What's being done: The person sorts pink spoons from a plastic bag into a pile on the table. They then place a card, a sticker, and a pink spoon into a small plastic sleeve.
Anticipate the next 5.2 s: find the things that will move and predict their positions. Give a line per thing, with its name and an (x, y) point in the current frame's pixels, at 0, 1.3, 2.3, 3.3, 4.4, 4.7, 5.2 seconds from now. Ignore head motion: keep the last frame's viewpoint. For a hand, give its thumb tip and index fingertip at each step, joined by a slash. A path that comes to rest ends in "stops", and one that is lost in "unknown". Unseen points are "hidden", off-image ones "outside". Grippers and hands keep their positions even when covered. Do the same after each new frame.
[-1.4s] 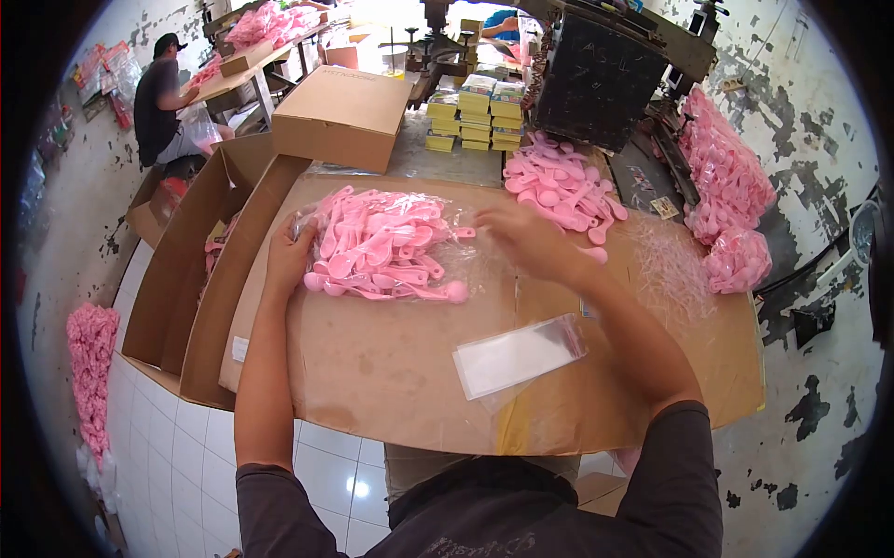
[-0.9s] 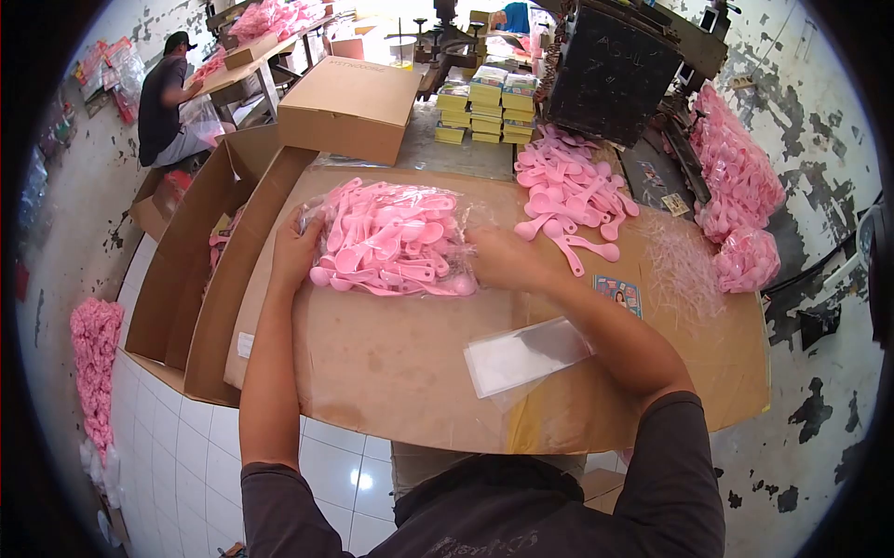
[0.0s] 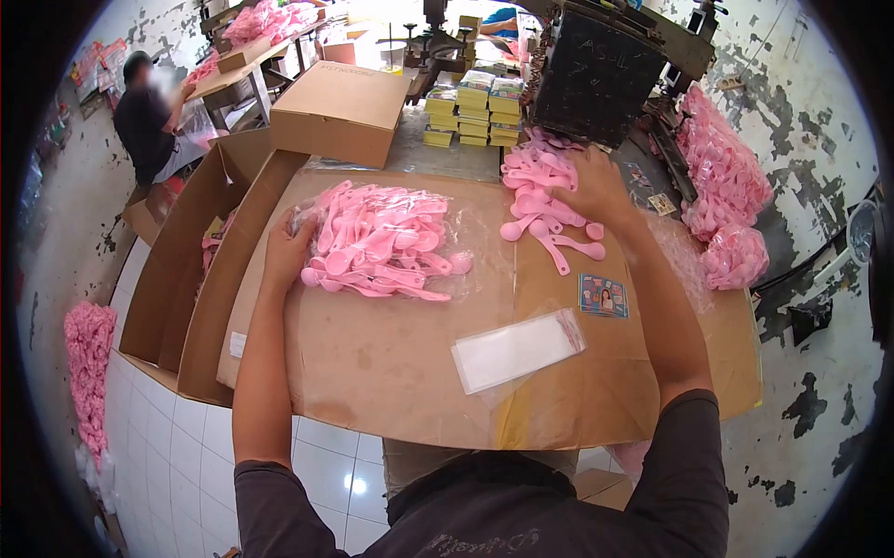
handful of pink spoons: hidden hidden hidden hidden hidden (463, 229) (488, 224)
left hand: (317, 215)/(318, 209) (316, 215)/(318, 208) (316, 215)/(318, 208) (296, 205)/(316, 207) (304, 210)/(287, 191) stops
right hand: (560, 180)/(573, 157) (535, 217)/(548, 229) (464, 245)/(452, 230) (481, 244)/(480, 218) (488, 238)/(477, 211) (479, 239)/(472, 219) (506, 228)/(497, 208)

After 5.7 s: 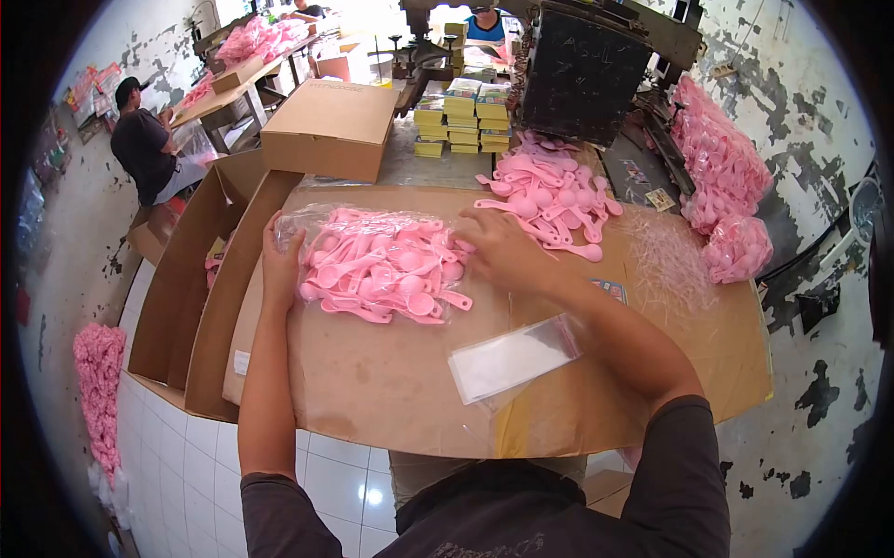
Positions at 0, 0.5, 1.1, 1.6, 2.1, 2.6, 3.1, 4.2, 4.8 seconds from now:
handful of pink spoons: (460, 248) (478, 250) hidden hidden hidden hidden hidden hidden hidden
handful of pink spoons: hidden hidden (442, 242) (511, 248) hidden hidden hidden hidden hidden
handful of pink spoons: hidden hidden hidden hidden hidden (458, 234) (543, 164) hidden hidden
right hand: (470, 255)/(459, 236) (501, 254)/(496, 246) (466, 259)/(443, 249) (539, 255)/(519, 233) (458, 261)/(443, 253) (480, 255)/(480, 244) (554, 174)/(551, 160) (481, 247)/(480, 233) (483, 237)/(480, 225)

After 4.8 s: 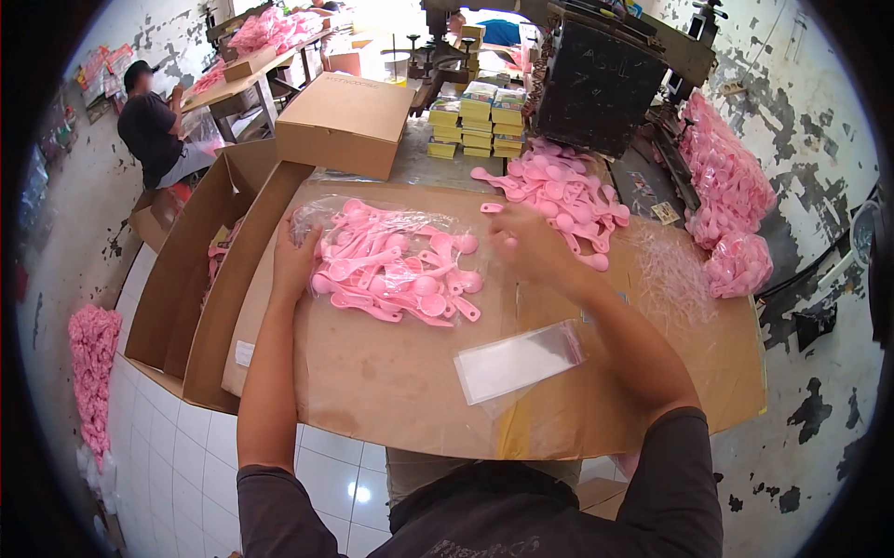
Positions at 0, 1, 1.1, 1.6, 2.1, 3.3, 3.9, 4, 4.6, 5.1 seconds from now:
handful of pink spoons: hidden hidden hidden (468, 295) (559, 181) hidden hidden hidden hidden hidden
handful of pink spoons: hidden hidden hidden hidden hidden hidden (442, 270) (437, 277) (559, 196) hidden
left hand: (318, 226)/(303, 212) (317, 227)/(304, 209) (318, 227)/(307, 213) (307, 220)/(312, 226) (296, 216)/(303, 209) stops
right hand: (495, 241)/(492, 228) (564, 174)/(568, 151) (519, 230)/(514, 209) (481, 302)/(490, 291) (563, 185)/(569, 164) (503, 245)/(497, 234) (459, 289)/(456, 273) (457, 292)/(452, 275) (573, 183)/(569, 174) (474, 288)/(468, 268)

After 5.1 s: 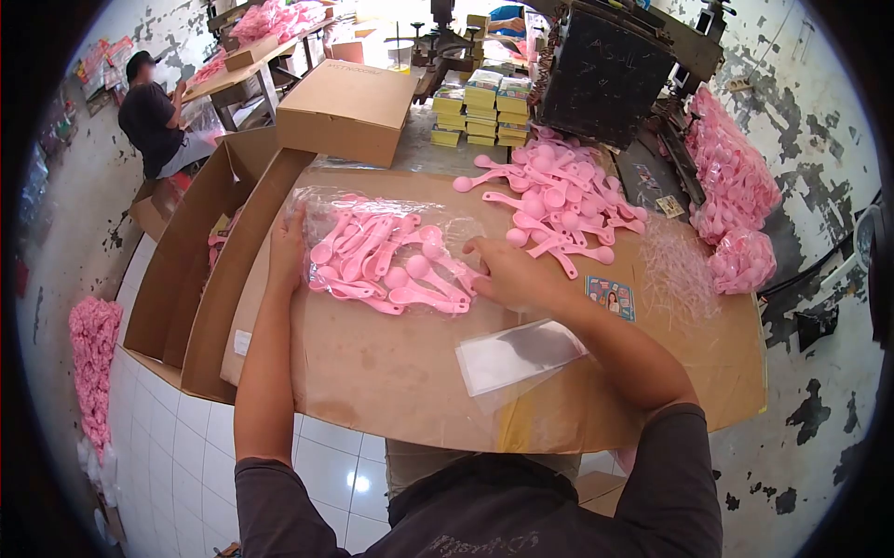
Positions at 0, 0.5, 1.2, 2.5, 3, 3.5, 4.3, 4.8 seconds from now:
left hand: (299, 203)/(309, 199) (302, 203)/(312, 200) (297, 203)/(309, 198) (298, 206)/(303, 198) (324, 218)/(318, 206) (281, 200)/(312, 193) (311, 209)/(313, 202) (303, 205)/(318, 205)
right hand: (477, 277)/(471, 257) (468, 272)/(468, 254) (446, 295)/(445, 271) (544, 207)/(541, 193) (482, 302)/(472, 287) (466, 281)/(453, 260) (547, 199)/(547, 171) (473, 286)/(465, 272)

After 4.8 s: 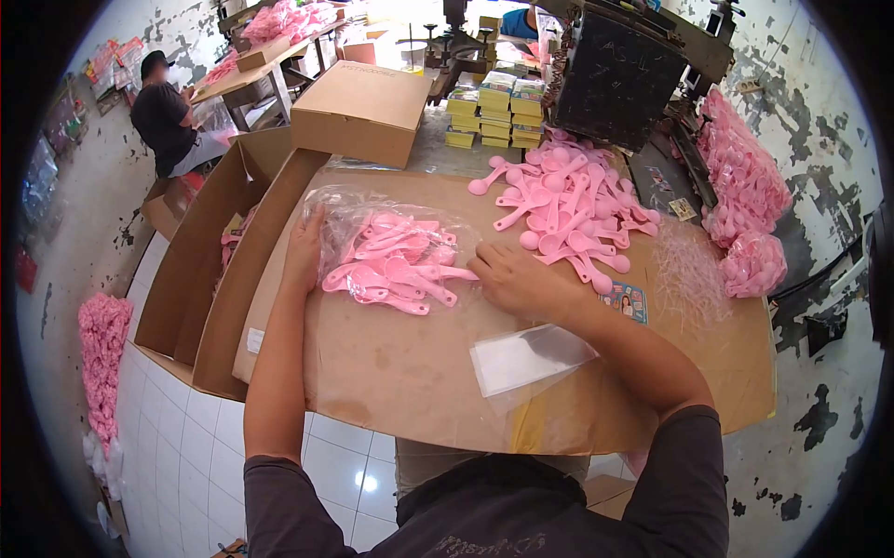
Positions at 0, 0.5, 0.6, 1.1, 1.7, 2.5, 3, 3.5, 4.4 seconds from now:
handful of pink spoons: hidden hidden hidden (455, 269) (537, 221) hidden hidden hidden hidden
right hand: (488, 287)/(479, 273) (524, 231)/(514, 211) (473, 270)/(460, 251) (466, 283)/(462, 261) (557, 222)/(546, 212) (460, 262)/(455, 253) (510, 247)/(511, 238) (438, 306)/(441, 283) (545, 234)/(533, 215)

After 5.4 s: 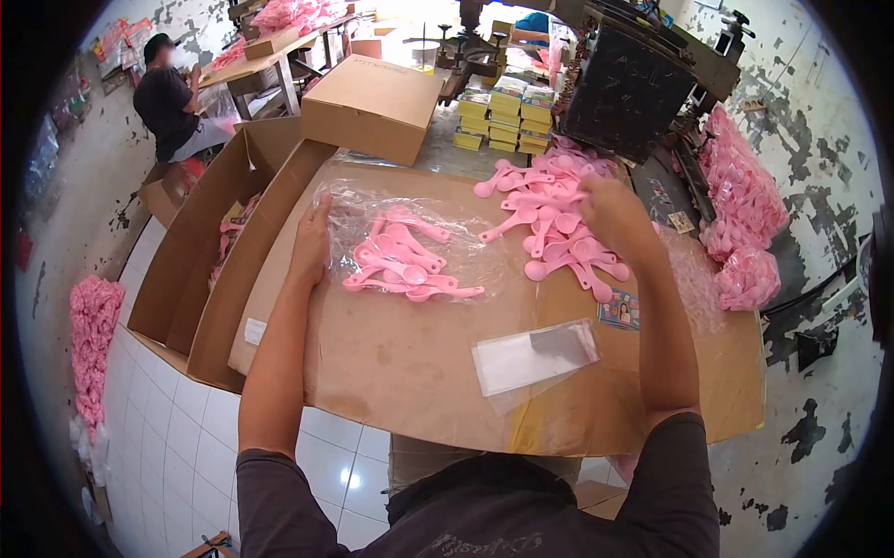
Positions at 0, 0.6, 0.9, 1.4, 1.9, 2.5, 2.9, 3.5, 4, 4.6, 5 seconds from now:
clear plastic bag of pink spoons: (405, 247) (404, 246) (408, 253) (408, 251) (408, 254) (411, 252) (410, 252) (412, 254) (433, 245) (434, 249) (423, 249)
handful of pink spoons: hidden hidden hidden hidden hidden hidden hidden (447, 288) (479, 257) (566, 210) hidden
right hand: (585, 198)/(583, 185) (431, 265)/(418, 232) (447, 271)/(441, 256) (535, 248)/(529, 237) (489, 273)/(475, 262) (540, 239)/(535, 228) (497, 267)/(487, 250) (475, 292)/(462, 279) (524, 264)/(506, 249) (575, 207)/(569, 194) (450, 282)/(421, 259)

